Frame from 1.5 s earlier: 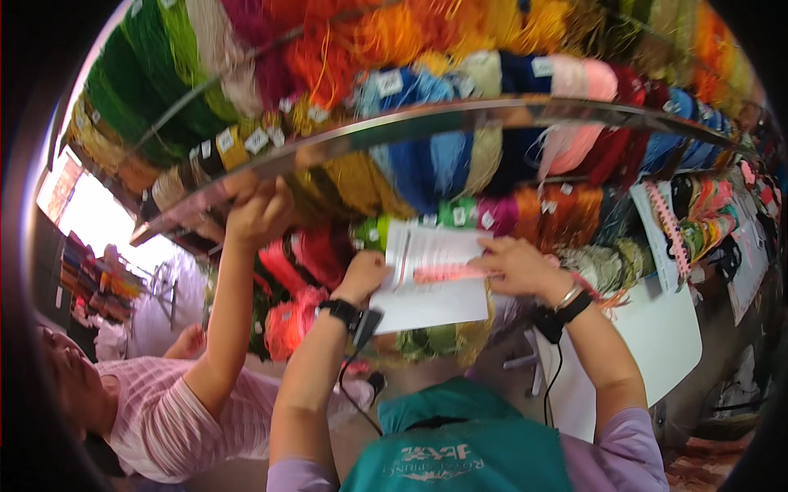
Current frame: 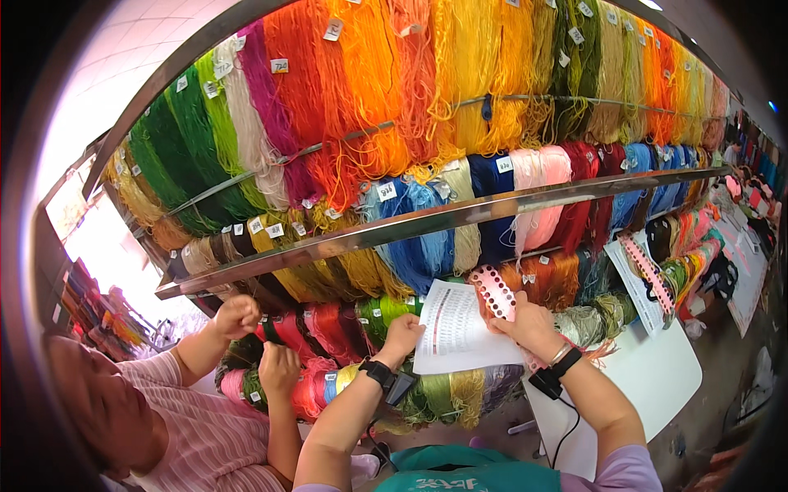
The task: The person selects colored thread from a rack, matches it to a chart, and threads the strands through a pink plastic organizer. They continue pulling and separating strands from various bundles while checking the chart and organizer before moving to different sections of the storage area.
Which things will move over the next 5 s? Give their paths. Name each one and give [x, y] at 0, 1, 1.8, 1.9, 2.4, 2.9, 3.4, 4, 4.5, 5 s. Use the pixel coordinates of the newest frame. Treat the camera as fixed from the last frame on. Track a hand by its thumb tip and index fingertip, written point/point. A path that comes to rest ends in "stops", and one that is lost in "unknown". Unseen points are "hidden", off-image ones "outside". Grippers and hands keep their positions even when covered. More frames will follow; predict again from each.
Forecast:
bright orange thread strand: hidden hidden [360, 86] [361, 87] [361, 90] [371, 84] [375, 88] [506, 264] [598, 346] [552, 351]
left hand: [422, 327]/[421, 326] [324, 104]/[320, 74] [353, 63]/[352, 72] [349, 62]/[348, 73] [338, 71]/[336, 78] [360, 71]/[358, 73] [344, 79]/[330, 42] [425, 192]/[431, 183] [543, 329]/[562, 310] [601, 321]/[586, 332]
right hand: [492, 327]/[520, 307] [344, 89]/[352, 91] [369, 74]/[368, 75] [369, 73]/[368, 74] [373, 70]/[371, 74] [376, 77]/[376, 81] [380, 83]/[373, 86] [597, 372]/[596, 370] [650, 320]/[647, 325] [596, 328]/[588, 328]

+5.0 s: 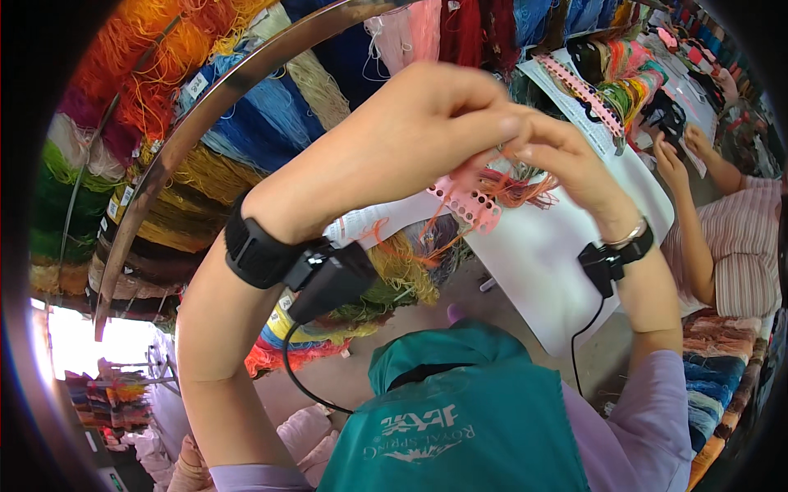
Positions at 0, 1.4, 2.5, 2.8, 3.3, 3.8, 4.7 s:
pink perforated thread organizer: [453, 194] [453, 194] [390, 152] [387, 153] [386, 154] [388, 155] [373, 162]
bright orange thread strand: [468, 191] [394, 178] [389, 161] [387, 162] [384, 170] [392, 156] [335, 218]
left hand: [523, 126]/[507, 151] [388, 175]/[388, 175] [387, 165]/[391, 162] [387, 165]/[396, 167] [376, 174]/[384, 176] [401, 164]/[404, 168] [242, 280]/[247, 279]
right hand: [526, 148]/[515, 150] [405, 176]/[404, 171] [398, 154]/[400, 155] [396, 158]/[398, 159] [393, 167]/[401, 158] [388, 158]/[396, 157] [408, 170]/[407, 126]

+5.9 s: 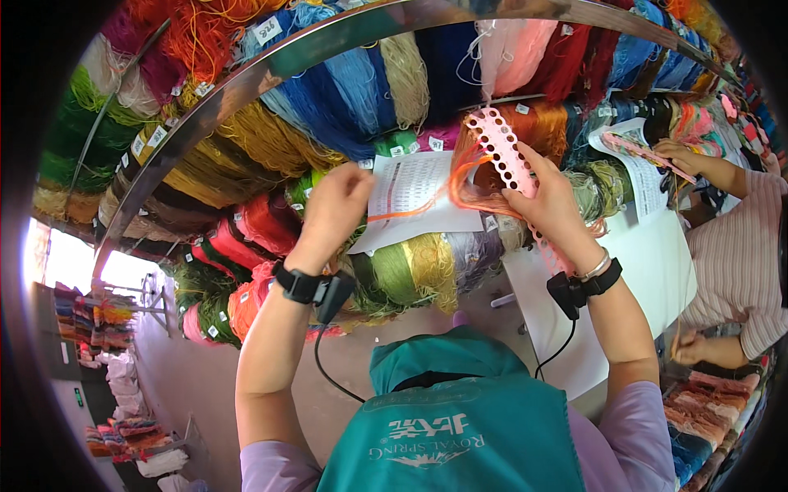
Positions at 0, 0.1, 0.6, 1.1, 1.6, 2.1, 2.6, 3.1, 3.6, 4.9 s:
white printed color chart: [416, 199] [416, 199] [428, 200] [347, 239] [300, 257] [312, 245] [320, 242] [323, 245] [325, 253] [289, 270]
pink perforated thread organizer: [522, 187] [518, 186] [522, 187] [550, 174] [617, 168] [447, 208] [447, 205] [443, 209] [439, 210] [428, 231]
bright orange thread strand: [425, 205] [426, 198] [433, 199] [410, 201] [524, 258] [533, 215] [537, 216] [531, 223] [524, 218] hidden
left hand: [371, 181]/[365, 179] [345, 197]/[335, 204] [387, 208]/[384, 209] [298, 242]/[309, 237] [266, 268]/[274, 257] [280, 251]/[287, 243] [286, 244]/[292, 237] [291, 249]/[295, 239] [294, 256]/[300, 247] [263, 281]/[267, 269]
right hand: [512, 193]/[522, 144] [508, 192]/[517, 147] [506, 186]/[517, 147] [544, 161]/[551, 131] [636, 117]/[631, 98] [435, 201]/[442, 162] [446, 193]/[443, 161] [436, 200]/[445, 158] [423, 209]/[439, 161] [419, 243]/[430, 190]

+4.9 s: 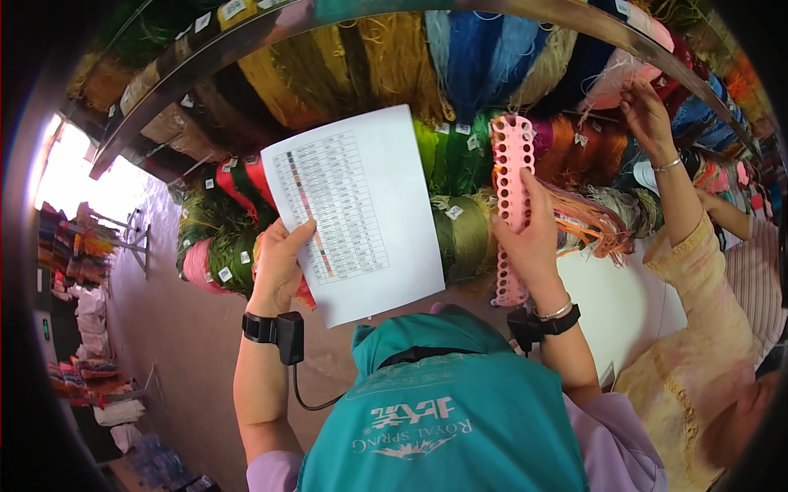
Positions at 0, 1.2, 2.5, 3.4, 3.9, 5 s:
white printed color chart: [355, 215] [350, 217] [343, 218] [350, 220] [341, 207] [337, 199]
pink perforated thread organizer: [513, 209] [509, 200] [524, 212] [486, 247] [477, 194] [474, 206]
left hand: [312, 223]/[317, 211] [306, 245]/[306, 222] [304, 238]/[309, 216] [304, 230]/[313, 212] [302, 212]/[306, 197] [288, 210]/[279, 188]
right hand: [501, 219]/[526, 172] [508, 205]/[528, 168] [530, 209]/[556, 175] [500, 230]/[531, 194] [478, 175]/[494, 145] unknown

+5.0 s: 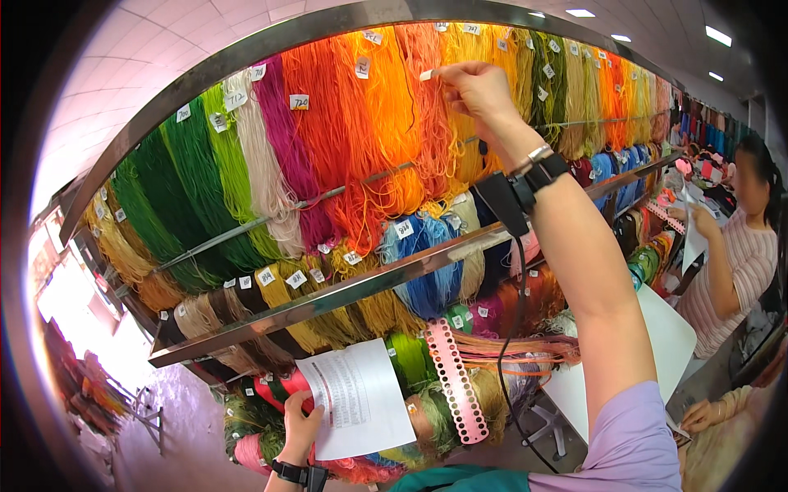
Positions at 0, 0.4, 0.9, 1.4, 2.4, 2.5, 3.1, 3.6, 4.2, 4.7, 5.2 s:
salmon thread strand: hidden [454, 106] [449, 105] [465, 94] [492, 433] [495, 433] [470, 426] [463, 394] [445, 431] [460, 474] [521, 468]
left hand: [320, 412]/[309, 396] [314, 414]/[302, 397] [317, 413]/[306, 395] [317, 414]/[306, 395] [418, 411]/[432, 398] [437, 419]/[453, 407] [474, 425]/[475, 429] [450, 397]/[455, 400] [447, 420]/[449, 422] [448, 445]/[450, 445] [496, 436]/[501, 438]
right hand: [442, 68]/[442, 73] [457, 63]/[460, 64] [450, 67]/[453, 70] [486, 70]/[490, 71] [532, 479]/[530, 479] [529, 469]/[527, 469] [472, 417]/[462, 394] [492, 387]/[482, 382] [456, 454]/[459, 450] [509, 488]/[503, 487] [548, 446]/[536, 454]

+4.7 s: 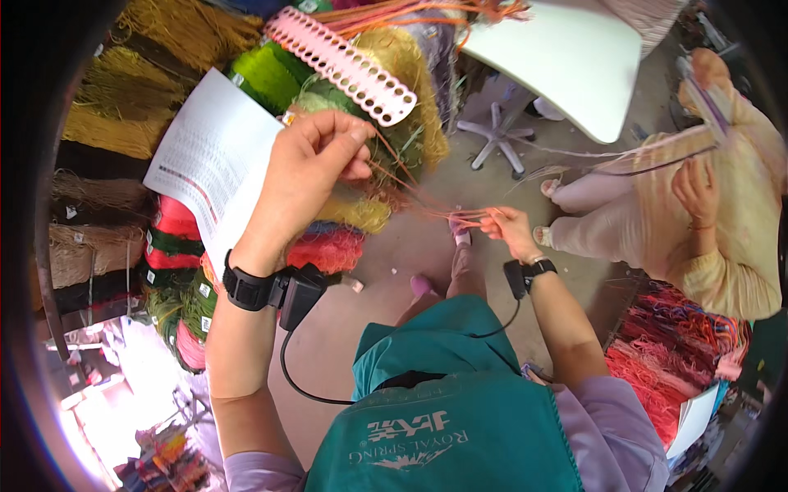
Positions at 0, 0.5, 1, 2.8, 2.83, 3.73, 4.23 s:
salmon thread strand: [421, 203] [500, 125] outside [251, 32] [252, 30] [218, 5] [203, 27]
left hand: [363, 132]/[370, 138] [426, 68]/[437, 76] outside [233, 52]/[244, 52] [232, 51]/[243, 52] outside [183, 9]/outside
right hand: [491, 210]/[484, 213] [521, 84]/[510, 105] outside outside/[255, 4] outside/[253, 3] [219, 12]/[223, 12] [211, 28]/[215, 29]

